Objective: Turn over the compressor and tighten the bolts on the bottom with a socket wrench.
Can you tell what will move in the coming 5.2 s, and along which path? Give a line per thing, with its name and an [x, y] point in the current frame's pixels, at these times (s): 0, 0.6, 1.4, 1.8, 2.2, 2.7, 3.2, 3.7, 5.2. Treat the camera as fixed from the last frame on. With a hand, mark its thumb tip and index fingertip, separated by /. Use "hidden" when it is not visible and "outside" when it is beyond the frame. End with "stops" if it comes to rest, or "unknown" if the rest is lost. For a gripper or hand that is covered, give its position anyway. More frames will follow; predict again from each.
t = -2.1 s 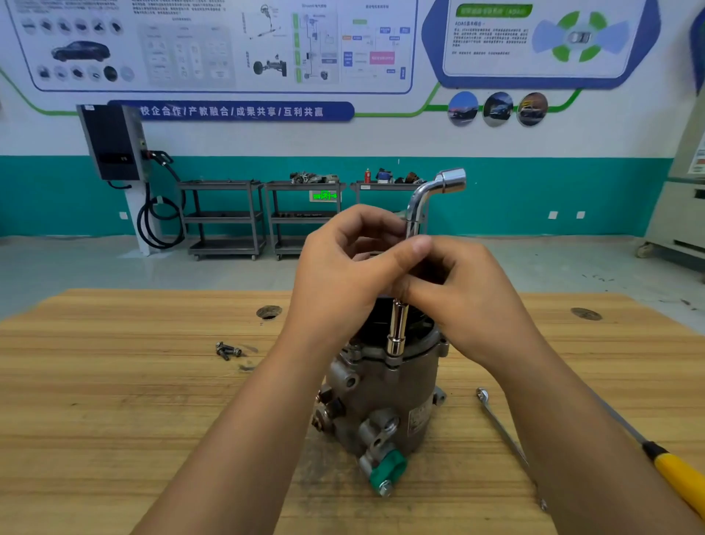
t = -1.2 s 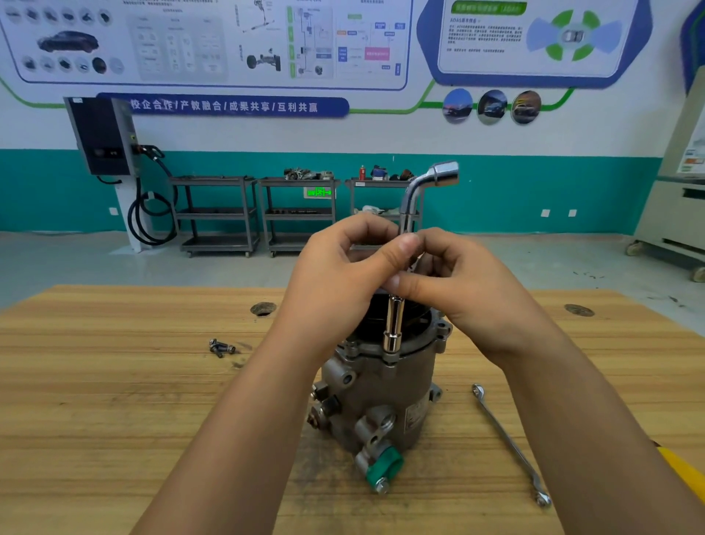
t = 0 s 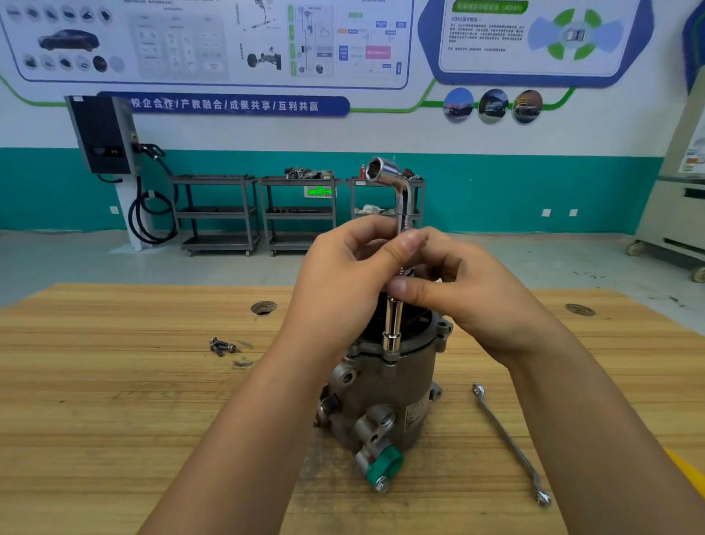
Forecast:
L-shaped chrome socket wrench: [401, 248] [398, 243] [396, 255] [375, 262] [375, 255] [290, 203] [404, 229] [409, 235] [456, 227]
grey metal compressor with pulley: [378, 377] [378, 377] [393, 377] [391, 375] [392, 368] [395, 362] [408, 369] stops
left hand: [419, 233]/[429, 234] [371, 137]/[421, 168] [367, 144]/[422, 159] [415, 156]/[402, 170] [429, 156]/[407, 183] [307, 96]/[289, 122] [355, 101]/[394, 163] [214, 358]/[214, 328] [434, 315]/[425, 299]
right hand: [373, 287]/[367, 265] [377, 292]/[383, 286] [369, 293]/[381, 287] [378, 285]/[370, 282] [371, 284]/[366, 277] [383, 263]/[367, 262] [384, 274]/[376, 271] [391, 268]/[380, 271] [427, 246]/[423, 224]

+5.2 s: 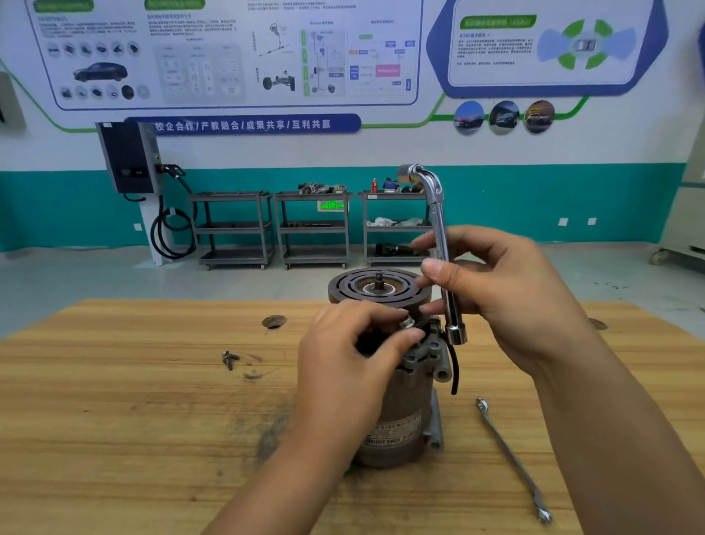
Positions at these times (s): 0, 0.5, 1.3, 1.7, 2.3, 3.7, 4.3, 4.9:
L-shaped chrome socket wrench: [443, 248] [461, 226] [444, 245] [434, 252] [419, 260] [417, 264] stops
small steel bolt: [408, 323] [412, 337] [410, 348] [409, 350] hidden hidden hidden hidden
left hand: [425, 331]/[416, 316] [409, 338]/[409, 316] [430, 349]/[412, 331] [427, 347]/[407, 341] [425, 352]/[403, 344] [433, 239]/[441, 249] [427, 252]/[441, 251] [421, 254]/[443, 265]
right hand: [417, 266]/[412, 246] [425, 245]/[427, 222] [420, 258]/[421, 234] [417, 259]/[414, 236] [412, 259]/[390, 242] [410, 295]/[393, 290] [403, 296]/[399, 292] [403, 298]/[389, 286]

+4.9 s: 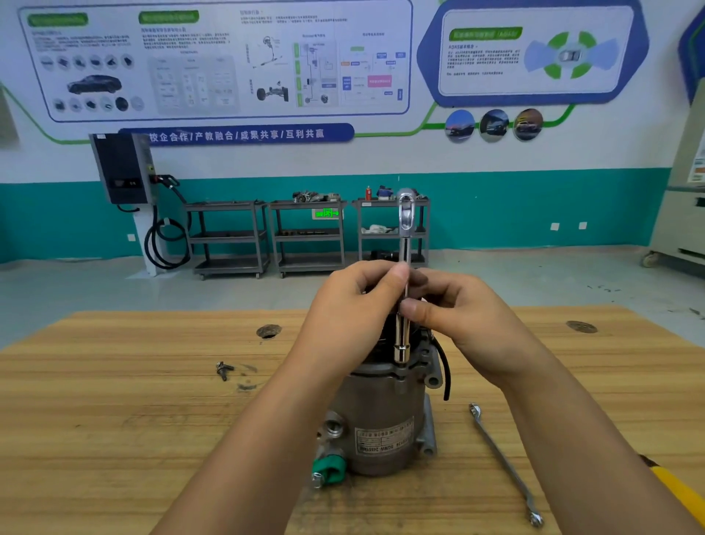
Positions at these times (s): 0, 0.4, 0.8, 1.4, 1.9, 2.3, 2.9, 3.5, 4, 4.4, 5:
L-shaped chrome socket wrench: [404, 276] [404, 278] [405, 280] [414, 276] [414, 278] [405, 278] [407, 279] [402, 282] [405, 283] [405, 281] [404, 328]
grey metal compressor with pulley: [380, 395] [380, 395] [380, 395] [380, 395] [380, 395] [380, 395] [380, 395] [380, 395] [380, 395] [380, 395] [396, 398]
left hand: [409, 263]/[430, 274] [403, 266]/[432, 272] [403, 266]/[426, 275] [427, 269]/[429, 261] [418, 273]/[423, 280] [416, 272]/[423, 283] [420, 269]/[427, 281] [401, 268]/[422, 283] [413, 262]/[423, 285] [422, 223]/[418, 225] [453, 160]/[456, 233]

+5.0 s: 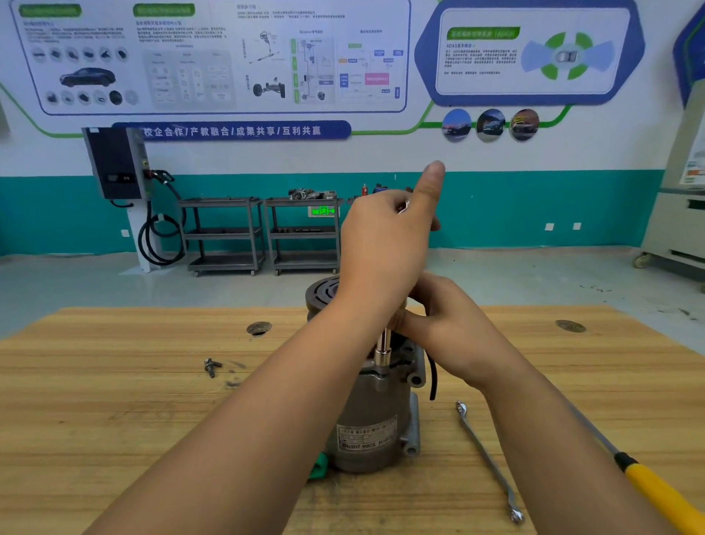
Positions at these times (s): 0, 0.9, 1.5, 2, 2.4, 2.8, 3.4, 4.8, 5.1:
L-shaped chrome socket wrench: [386, 325] [390, 218] [316, 278] [362, 248] [398, 263] [387, 268] [396, 266] [368, 261] [351, 263]
grey metal compressor with pulley: [374, 395] [380, 395] [362, 376] [351, 382] stops
small steel bolt: hidden hidden hidden hidden hidden hidden [224, 371] [338, 349] [336, 355]
left hand: [436, 158]/[438, 231] [418, 157]/[394, 235] [340, 196]/[285, 216] [392, 85]/[366, 158] [225, 279]/[241, 284] [207, 367]/[209, 351] [212, 375]/[217, 374] [345, 357]/[329, 318] [348, 359]/[328, 317]
right hand: [371, 308]/[366, 294] [364, 311]/[373, 315] [374, 290]/[366, 299] [369, 278]/[351, 257] [381, 277]/[361, 276] [382, 278]/[356, 279] [386, 272]/[361, 273] [362, 250]/[346, 275] [341, 251]/[329, 275]

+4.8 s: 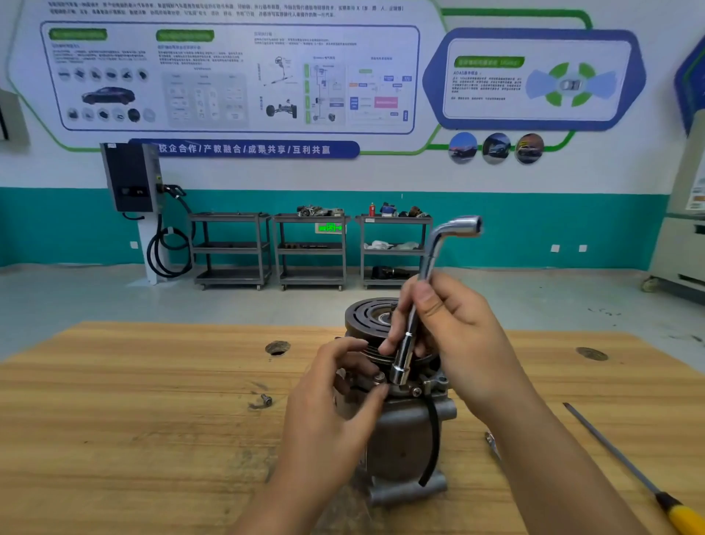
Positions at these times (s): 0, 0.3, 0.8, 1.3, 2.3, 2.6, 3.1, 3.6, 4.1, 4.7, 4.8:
L-shaped chrome socket wrench: [420, 292] [399, 293] [398, 297] [392, 296] [386, 299] stops
left hand: [384, 385]/[374, 347] [388, 387]/[372, 345] [388, 389]/[375, 354] [387, 390]/[371, 362] [413, 286]/[387, 267] [412, 295]/[407, 286] [401, 287]/[413, 277] [400, 283]/[409, 281] [395, 282]/[404, 275] [386, 273]/[405, 276] [393, 273]/[410, 279]
right hand: [415, 282]/[396, 305] [388, 281]/[376, 304] [381, 289]/[369, 296] [386, 308]/[364, 302] [374, 325]/[361, 307] [371, 330]/[365, 306] [376, 320]/[356, 296] [367, 322]/[371, 316] [368, 324]/[369, 317] [377, 320]/[369, 322] [373, 321]/[376, 322]

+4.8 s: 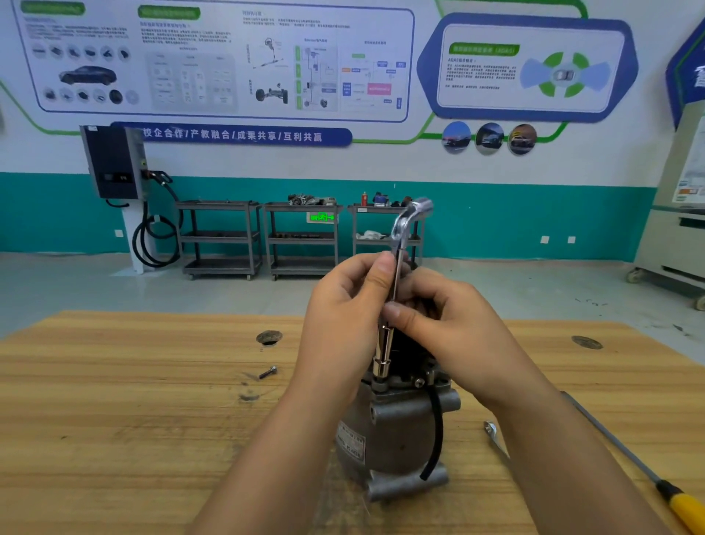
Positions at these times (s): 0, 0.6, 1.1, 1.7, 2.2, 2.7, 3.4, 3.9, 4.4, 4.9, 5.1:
L-shaped chrome socket wrench: [391, 289] [393, 291] [391, 290] [391, 292] [390, 292] [390, 292] [392, 292] [392, 292] [392, 293] [392, 295] [383, 232]
left hand: [398, 255]/[416, 262] [405, 265]/[423, 271] [402, 258]/[425, 274] [393, 255]/[408, 266] [391, 257]/[417, 272] [397, 260]/[411, 262] [399, 261]/[410, 266] [401, 257]/[412, 270] [400, 260]/[417, 268] [400, 255]/[422, 265] [424, 216]/[418, 223]

